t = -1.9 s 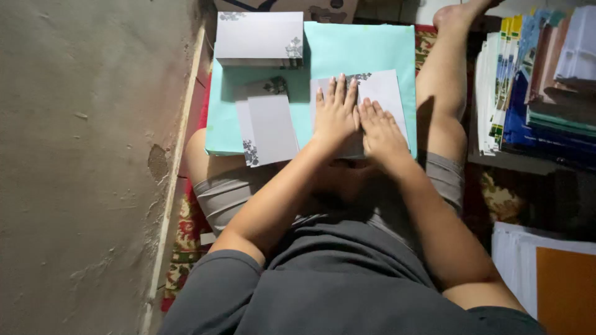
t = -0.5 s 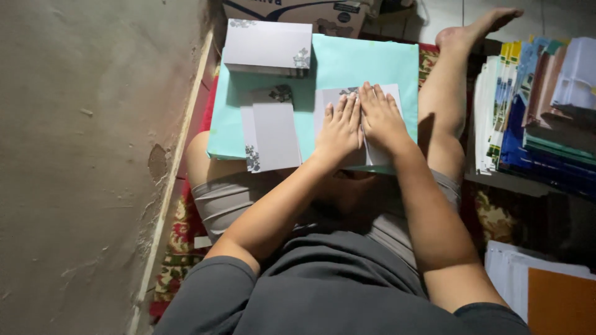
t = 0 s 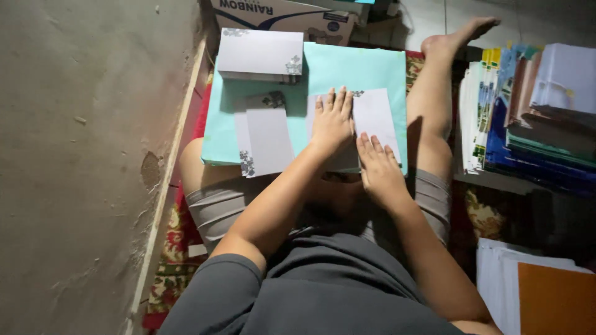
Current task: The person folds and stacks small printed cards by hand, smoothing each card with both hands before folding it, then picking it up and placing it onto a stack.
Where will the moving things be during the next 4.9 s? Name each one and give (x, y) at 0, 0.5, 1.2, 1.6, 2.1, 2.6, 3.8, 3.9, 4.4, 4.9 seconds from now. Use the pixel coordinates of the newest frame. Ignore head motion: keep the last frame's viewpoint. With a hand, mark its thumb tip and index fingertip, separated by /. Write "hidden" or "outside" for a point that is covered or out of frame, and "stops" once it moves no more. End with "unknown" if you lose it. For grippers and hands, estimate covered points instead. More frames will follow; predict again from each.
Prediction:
pale lilac card with floral corners: (336, 130) (335, 131) (334, 129) (332, 127) (333, 129) (333, 128) (341, 130) (331, 132) (272, 131) (272, 133)
left hand: (351, 120)/(351, 94) (352, 118)/(349, 96) (348, 114)/(347, 90) (347, 113)/(343, 90) (348, 115)/(350, 90) (349, 113)/(345, 90) (351, 171)/(371, 139) (356, 182)/(362, 136) (317, 167)/(307, 146) (358, 143)/(356, 117)
right hand: (364, 169)/(358, 138) (359, 142)/(352, 116) (358, 141)/(353, 115) (349, 116)/(347, 94) (363, 159)/(354, 129) (355, 127)/(349, 101) (373, 137)/(361, 124) (372, 137)/(361, 123) (368, 134)/(361, 126) (364, 136)/(361, 126)

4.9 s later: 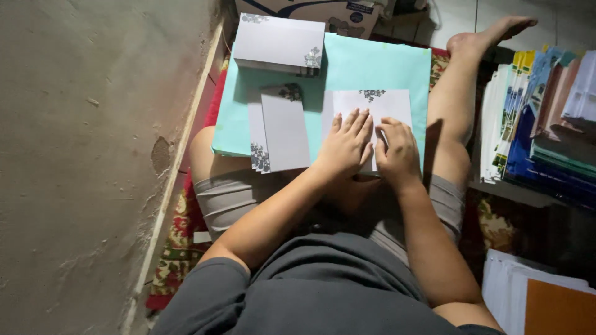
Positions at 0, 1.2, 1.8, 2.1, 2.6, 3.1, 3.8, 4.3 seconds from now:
pale lilac card with floral corners: (371, 130) (357, 125) (350, 133) stops
left hand: (372, 146)/(372, 119) (348, 131)/(352, 100) (369, 124)/(370, 97) (365, 120)/(363, 95) (364, 121)/(364, 95) (364, 121)/(361, 94) (367, 122)/(371, 95) (363, 121)/(368, 94)
right hand: (379, 139)/(377, 129) (359, 152)/(362, 130) (375, 161)/(368, 133) (375, 151)/(370, 120) (370, 133)/(370, 108) (375, 145)/(367, 115) (377, 165)/(374, 133) (375, 145)/(372, 117)

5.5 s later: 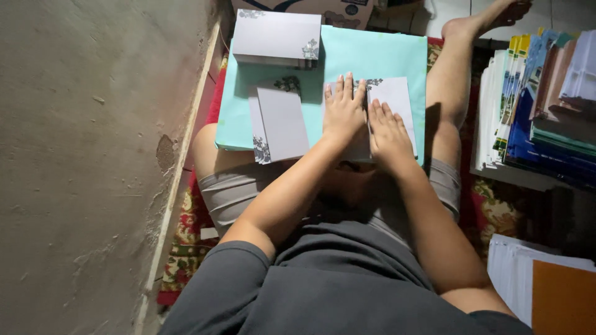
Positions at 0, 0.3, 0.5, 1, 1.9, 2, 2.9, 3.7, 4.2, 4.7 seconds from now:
left hand: (363, 107)/(363, 81) (362, 107)/(364, 81) (367, 107)/(369, 81) (369, 113)/(367, 87) (369, 121)/(364, 93) (367, 123)/(361, 95) (369, 102)/(366, 77) (369, 108)/(365, 81) (369, 113)/(364, 84) (366, 112)/(363, 81)
right hand: (374, 135)/(369, 106) (371, 116)/(368, 87) (375, 145)/(372, 115) (376, 143)/(373, 113) (377, 148)/(373, 120) (375, 137)/(371, 111) (376, 149)/(374, 118) (377, 136)/(374, 108) (376, 143)/(374, 113) (367, 103)/(366, 79)

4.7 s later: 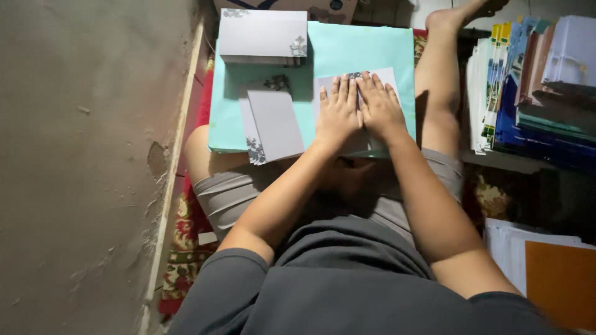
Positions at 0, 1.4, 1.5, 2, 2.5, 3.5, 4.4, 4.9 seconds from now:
pale lilac card with floral corners: (344, 114) (340, 119) (340, 120) (343, 119) (348, 120) (282, 113) (277, 121) (277, 121)
left hand: (359, 112)/(354, 81) (358, 113)/(353, 84) (358, 116)/(353, 86) (369, 128)/(367, 98) (388, 151)/(373, 97) (312, 133)/(320, 117) (367, 119)/(365, 92) (369, 121)/(363, 91)
right hand: (360, 102)/(357, 79) (361, 107)/(354, 83) (360, 106)/(354, 83) (368, 101)/(359, 78) (373, 101)/(363, 78) (365, 101)/(361, 78) (365, 99)/(363, 79) (384, 112)/(401, 94)

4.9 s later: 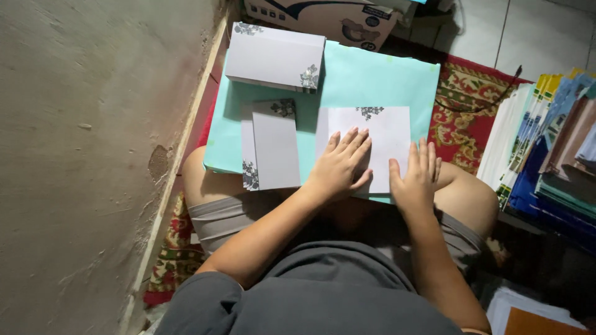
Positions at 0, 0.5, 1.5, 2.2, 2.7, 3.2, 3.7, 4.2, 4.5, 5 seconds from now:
pale lilac card with floral corners: (369, 150) (356, 147) (344, 150) stops
left hand: (370, 172)/(371, 140) (347, 159)/(350, 125) (362, 155)/(364, 123) (359, 143)/(361, 110) (358, 146)/(362, 112) (362, 146)/(367, 113) (361, 146)/(364, 111) (361, 145)/(365, 111) (359, 143)/(360, 110) (360, 143)/(359, 111)
right hand: (390, 162)/(413, 144) (362, 169)/(361, 146) (368, 166)/(368, 136) (371, 157)/(365, 124) (366, 148)/(365, 116) (368, 178)/(368, 145) (368, 179)/(367, 146) (368, 185)/(368, 152) (368, 157)/(367, 127) (368, 178)/(363, 145)

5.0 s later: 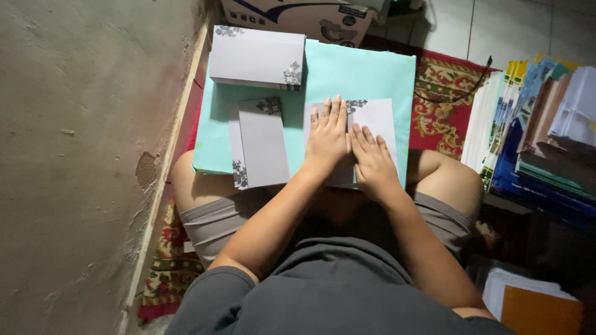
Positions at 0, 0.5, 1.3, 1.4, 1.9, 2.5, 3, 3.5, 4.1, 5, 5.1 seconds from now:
pale lilac card with floral corners: (332, 143) (331, 143) (332, 142) (331, 141) (331, 145) (336, 144) (336, 143) (337, 143) (333, 148) (269, 145) (269, 145)
left hand: (347, 134)/(344, 102) (346, 134)/(343, 103) (347, 135)/(350, 103) (346, 135)/(347, 103) (345, 130)/(351, 101) (357, 129)/(361, 102) (344, 167)/(362, 146) (345, 185)/(361, 163) (346, 182)/(360, 167) (358, 162)/(364, 133) (360, 161)/(364, 132)
right hand: (358, 167)/(350, 134) (359, 170)/(350, 136) (360, 178)/(354, 145) (360, 170)/(353, 139) (358, 174)/(357, 143) (362, 177)/(360, 145) (369, 148)/(363, 127) (370, 149)/(363, 129) (369, 148)/(363, 131) stops

